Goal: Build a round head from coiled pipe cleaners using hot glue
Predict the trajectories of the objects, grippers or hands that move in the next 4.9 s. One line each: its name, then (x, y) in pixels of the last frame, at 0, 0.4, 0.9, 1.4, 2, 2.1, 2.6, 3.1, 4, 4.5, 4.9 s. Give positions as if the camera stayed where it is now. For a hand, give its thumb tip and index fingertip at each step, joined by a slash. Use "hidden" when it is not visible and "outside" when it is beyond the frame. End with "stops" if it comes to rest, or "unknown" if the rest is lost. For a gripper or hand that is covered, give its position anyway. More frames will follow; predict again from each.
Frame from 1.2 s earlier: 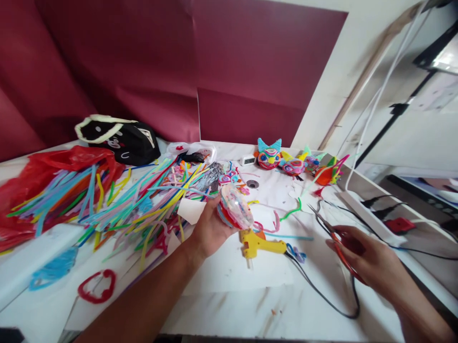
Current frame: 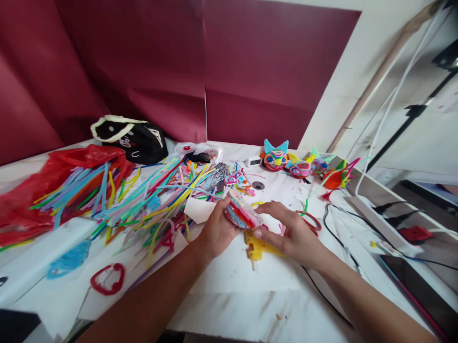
multicolored coiled pipe cleaner dome: (242, 212) (241, 213) (243, 213) (247, 212) (247, 229) (248, 226) (247, 222) (247, 224) (248, 225) (245, 217) (245, 206)
left hand: (231, 197)/(242, 191) (230, 197)/(241, 191) (231, 195)/(240, 192) (228, 191)/(239, 191) (241, 207)/(238, 211) (239, 205)/(234, 210) (236, 203)/(230, 209) (237, 205)/(231, 212) (238, 205)/(232, 212) (231, 196)/(235, 199) (227, 191)/(233, 188)
right hand: (257, 231)/(253, 213) (253, 225)/(251, 224) (254, 226)/(255, 227) (263, 224)/(265, 225) (262, 230)/(260, 228) (265, 231)/(259, 225) (269, 221)/(263, 223) (268, 224)/(266, 226) (266, 218)/(268, 227) (271, 217)/(267, 226) (263, 214)/(261, 221)

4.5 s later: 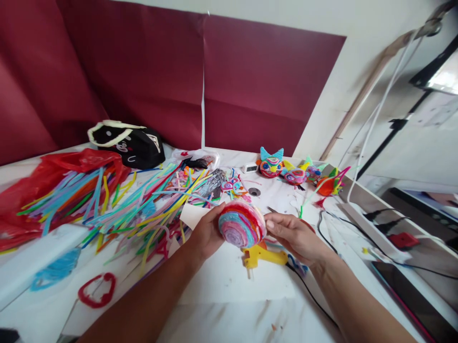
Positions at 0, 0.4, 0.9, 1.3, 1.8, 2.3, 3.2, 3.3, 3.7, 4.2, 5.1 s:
multicolored coiled pipe cleaner dome: (242, 224) (242, 213) (229, 208) (234, 212) (236, 214) (237, 216) (239, 217) (240, 217) (240, 217) (240, 218) (252, 202)
left hand: (227, 203)/(232, 206) (224, 198)/(230, 195) (238, 214)/(228, 191) (242, 222)/(232, 194) (244, 227)/(236, 196) (245, 229)/(239, 199) (245, 232)/(243, 199) (246, 232)/(243, 199) (246, 232)/(244, 201) (246, 233)/(244, 201) (224, 202)/(227, 191)
right hand: (266, 224)/(263, 233) (259, 221)/(257, 228) (243, 226)/(238, 230) (248, 223)/(243, 223) (250, 226)/(246, 229) (252, 228)/(251, 234) (251, 230)/(251, 236) (251, 229)/(251, 236) (252, 232)/(251, 239) (252, 234)/(250, 240) (275, 211)/(272, 213)

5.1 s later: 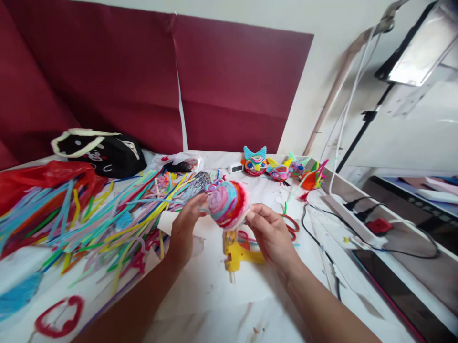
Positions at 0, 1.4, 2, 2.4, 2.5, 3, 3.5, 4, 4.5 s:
multicolored coiled pipe cleaner dome: (228, 205) (218, 202) (230, 208) (232, 207) (230, 208) (224, 214) stops
left hand: (199, 208)/(204, 195) (203, 212)/(201, 220) (219, 235)/(231, 231) (222, 239)/(216, 212) (221, 237)/(208, 202) (223, 242)/(205, 197) (222, 236)/(204, 199) stops
right hand: (248, 213)/(246, 215) (243, 211)/(243, 201) (237, 217)/(236, 200) (246, 211)/(239, 201) (248, 209)/(240, 202) (246, 211)/(234, 202) (246, 212)/(233, 207) (246, 212)/(234, 210) (247, 209)/(233, 201)

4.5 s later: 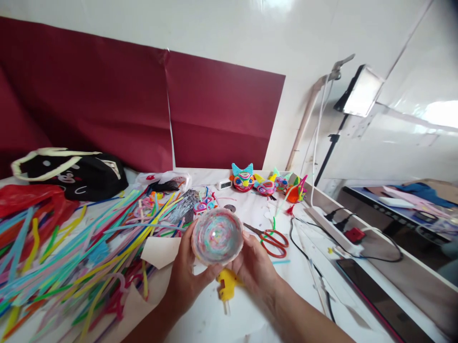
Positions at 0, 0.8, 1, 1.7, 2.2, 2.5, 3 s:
multicolored coiled pipe cleaner dome: (218, 238) (258, 204) (265, 203) (259, 205) (261, 204) (258, 212) (257, 209)
left hand: (218, 260)/(194, 222) (205, 251)/(206, 226) (203, 247)/(208, 228) (202, 245)/(213, 240) (210, 249)/(217, 244) stops
right hand: (240, 231)/(226, 223) (275, 207)/(267, 203) (281, 205)/(272, 203) (275, 207)/(267, 206) (276, 207)/(266, 205) (277, 207)/(263, 201) (255, 217)/(266, 200)

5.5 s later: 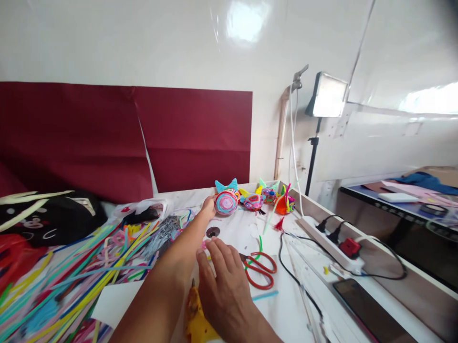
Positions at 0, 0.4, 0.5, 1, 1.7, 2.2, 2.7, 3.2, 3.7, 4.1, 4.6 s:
multicolored coiled pipe cleaner dome: hidden (220, 204) (217, 208) (208, 251) (199, 268) (207, 254) (198, 261) (195, 264) (188, 269) (182, 273) (169, 264)
red-handled scissors: (250, 262) (250, 262) (250, 262) (250, 262) (250, 262) (250, 262) (250, 262) (250, 262) (250, 262) (250, 262) (246, 273)
right hand: (208, 276)/(198, 253) (220, 256)/(224, 231) (225, 249)/(238, 224) (212, 261)/(226, 225) (221, 253)/(221, 254) (226, 245)/(226, 243) (219, 254)/(219, 250) (213, 263)/(217, 264) (200, 274)/(205, 271) (195, 284)/(196, 281) (247, 256)/(242, 256)

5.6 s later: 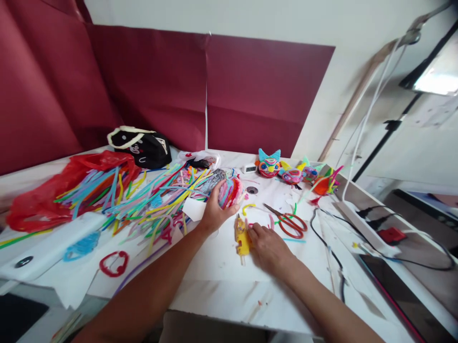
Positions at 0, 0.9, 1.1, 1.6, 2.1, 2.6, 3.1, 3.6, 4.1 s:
yellow hot glue gun: (243, 240) (267, 222) stops
right hand: (256, 246)/(246, 233) (271, 236)/(262, 226) (271, 235)/(262, 225) (270, 236)/(260, 225) (266, 233)/(261, 227) (267, 234)/(261, 229) (268, 234)/(262, 231) (268, 234)/(262, 230) (268, 235)/(265, 233)

